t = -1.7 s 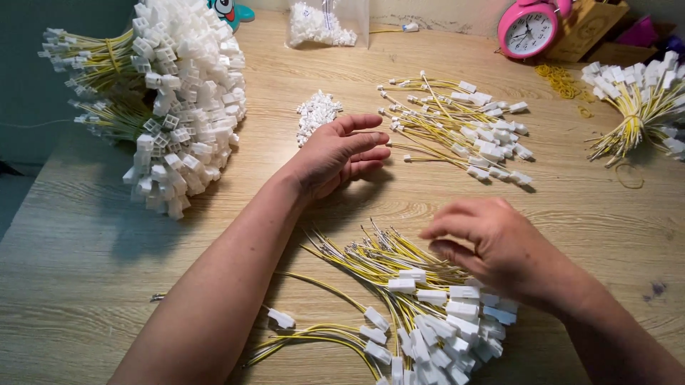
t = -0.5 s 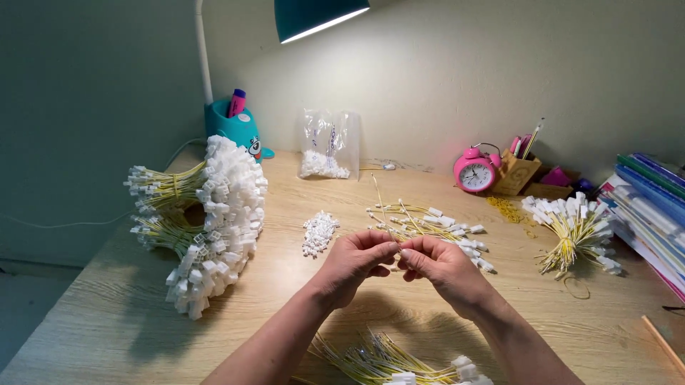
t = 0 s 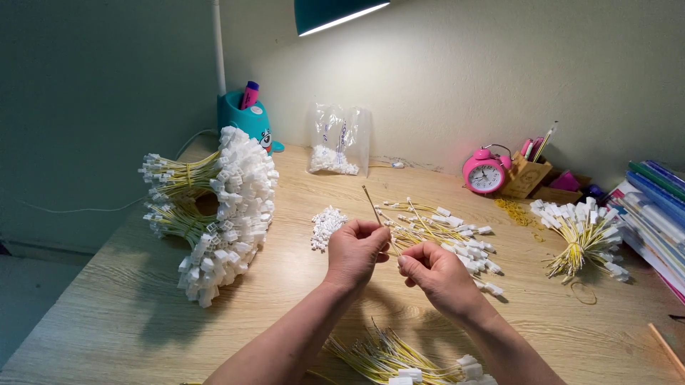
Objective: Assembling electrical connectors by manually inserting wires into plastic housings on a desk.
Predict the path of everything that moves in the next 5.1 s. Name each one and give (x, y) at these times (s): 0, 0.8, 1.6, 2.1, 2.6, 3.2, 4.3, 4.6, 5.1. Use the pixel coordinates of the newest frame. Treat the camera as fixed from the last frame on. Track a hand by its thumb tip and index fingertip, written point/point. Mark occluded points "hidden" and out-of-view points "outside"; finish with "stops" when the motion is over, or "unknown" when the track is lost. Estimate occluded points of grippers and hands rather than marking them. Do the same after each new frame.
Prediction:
yellow and white wire pair with white connector: (394, 246) (388, 255) (407, 260) (401, 257) (403, 263) (405, 263) (412, 267) stops
left hand: (390, 230)/(383, 232) (364, 217)/(359, 220) (385, 236)/(380, 236) (381, 240)/(376, 236) (381, 245)/(379, 243) (377, 239)/(377, 243) (378, 238)/(378, 242) (382, 244)/(379, 246) (385, 244)/(382, 249)
right hand: (401, 260)/(402, 262) (395, 262)/(392, 260) (392, 247)/(392, 252) stops

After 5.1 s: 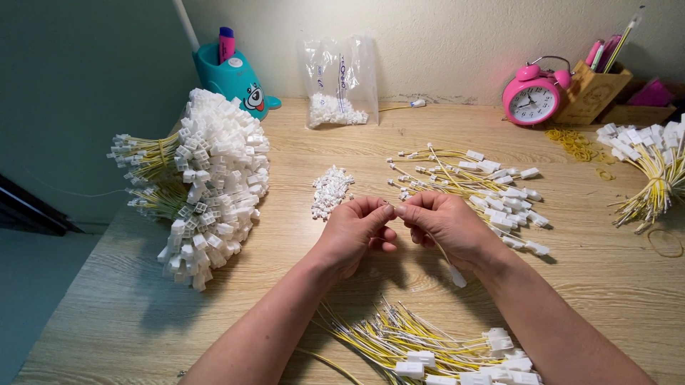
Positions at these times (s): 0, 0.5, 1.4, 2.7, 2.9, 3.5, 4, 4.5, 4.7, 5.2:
yellow and white wire pair with white connector: (430, 235) (431, 235) (429, 233) (427, 233) (428, 233) (427, 234) (420, 238) (442, 224) (432, 221) (424, 229)
left hand: (394, 206)/(391, 211) (396, 207)/(393, 214) (392, 206)/(389, 211) (392, 200)/(392, 205) (394, 200)/(392, 203) (392, 200)/(389, 206) (379, 210)/(381, 213) (324, 177)/(328, 169) (325, 191)/(333, 185) (355, 196)/(351, 194)
right hand: (397, 210)/(402, 214) (398, 208)/(402, 213) (397, 210)/(400, 215) (398, 204)/(399, 210) (398, 205)/(399, 210) (397, 208)/(400, 212) (390, 220)/(393, 223) (417, 204)/(417, 207) (406, 204)/(404, 206) (397, 210)/(397, 212)

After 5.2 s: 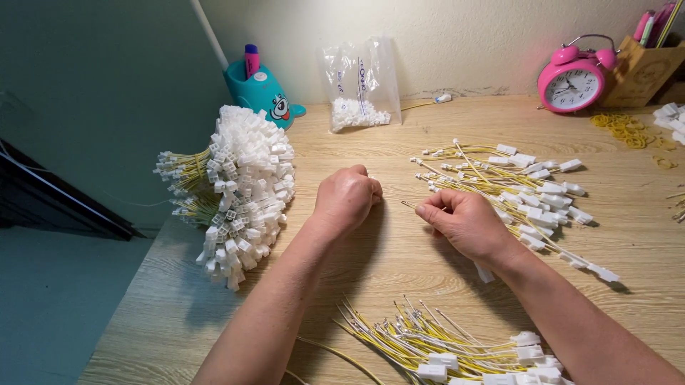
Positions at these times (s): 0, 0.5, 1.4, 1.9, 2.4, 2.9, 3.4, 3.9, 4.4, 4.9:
left hand: (379, 197)/(375, 196) (392, 202)/(394, 204) (392, 206)/(397, 208) (393, 207)/(398, 209) stops
right hand: (420, 210)/(420, 213) (423, 210)/(422, 213) (424, 217)/(423, 217) (423, 216)/(422, 216) (421, 222)/(423, 223) (419, 228)/(424, 231) stops

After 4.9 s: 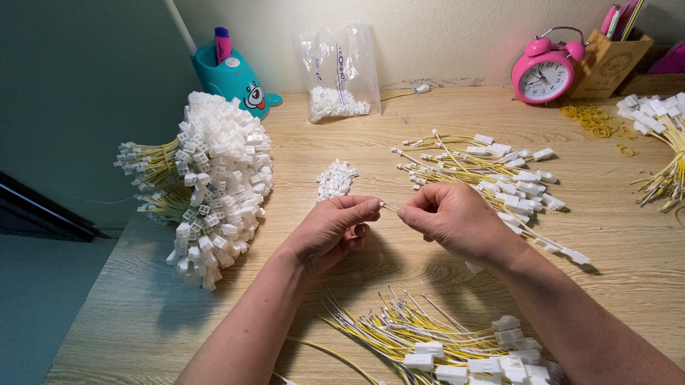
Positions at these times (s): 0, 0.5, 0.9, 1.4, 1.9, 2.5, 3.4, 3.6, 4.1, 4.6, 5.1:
yellow and white wire pair with white connector: (430, 226) (432, 216) (440, 183) (430, 177) stops
tiny white plastic housing: (382, 204) (386, 201) (394, 174) (390, 171) (391, 173) (389, 168) (388, 168) (390, 167) (389, 169) (386, 163) (386, 162)
left hand: (377, 203)/(380, 205) (383, 199)/(385, 201) (390, 171)/(392, 178) (386, 168)/(388, 174) (386, 168)/(388, 175) (385, 165)/(390, 169) (382, 165)/(388, 169) (384, 165)/(390, 170) (384, 165)/(390, 170) (383, 162)/(388, 166) (382, 162)/(389, 165)
right hand: (404, 217)/(406, 220) (409, 209)/(413, 213) (416, 179)/(421, 184) (410, 175)/(417, 181) (410, 175)/(417, 181) (409, 173)/(415, 178) (409, 171)/(416, 177) (410, 171)/(417, 176) (408, 175)/(413, 179) (407, 161)/(409, 166) (410, 164)/(409, 169)

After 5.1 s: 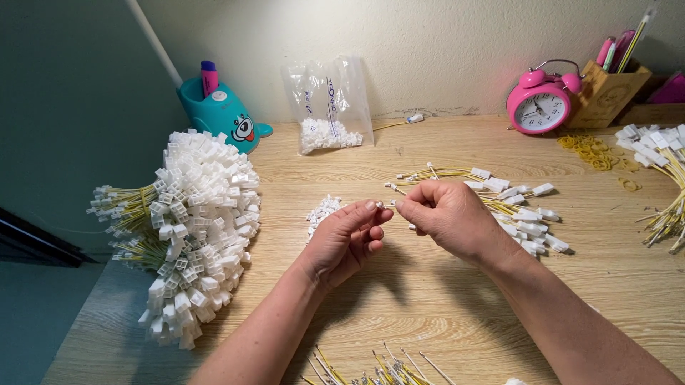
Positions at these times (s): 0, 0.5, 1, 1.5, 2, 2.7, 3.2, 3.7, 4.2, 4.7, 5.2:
right hand: (404, 208)/(403, 212) (404, 204)/(407, 211) (402, 208)/(402, 212) (399, 207)/(401, 211) (396, 207)/(399, 211) (403, 212)/(404, 217) (402, 214)/(404, 222) (401, 213)/(399, 215) (389, 215)/(386, 209) (396, 204)/(399, 205) (396, 203)/(403, 206)

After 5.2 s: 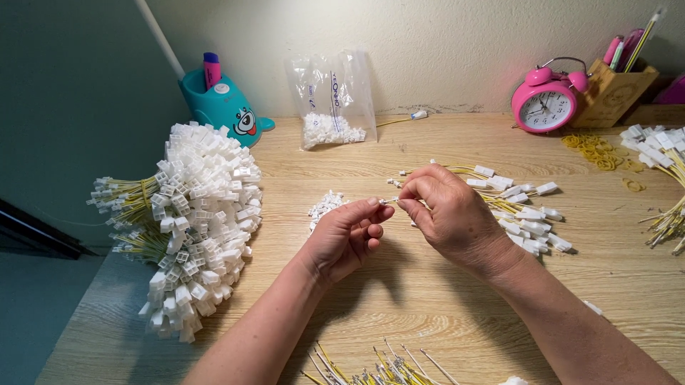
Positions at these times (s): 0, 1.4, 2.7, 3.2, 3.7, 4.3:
yellow and white wire pair with white connector: (424, 211) (423, 210) (437, 250) stops
tiny white plastic housing: (382, 201) (386, 200) (390, 252) stops
loose pile of yellow wires with white connectors: (389, 373) (389, 373) (389, 373) outside (446, 342) (437, 338)
yellow and white wire pair with white connector: hidden hidden outside outside (304, 342) (310, 328)
left hand: (376, 201)/(384, 205) (381, 197)/(389, 206) (391, 306)/(398, 289) outside outside/(408, 329) (326, 336)/(323, 332)
right hand: (400, 200)/(407, 203) (397, 203)/(404, 205) outside/(487, 370) outside (518, 277)/(464, 254) (402, 314)/(394, 298)

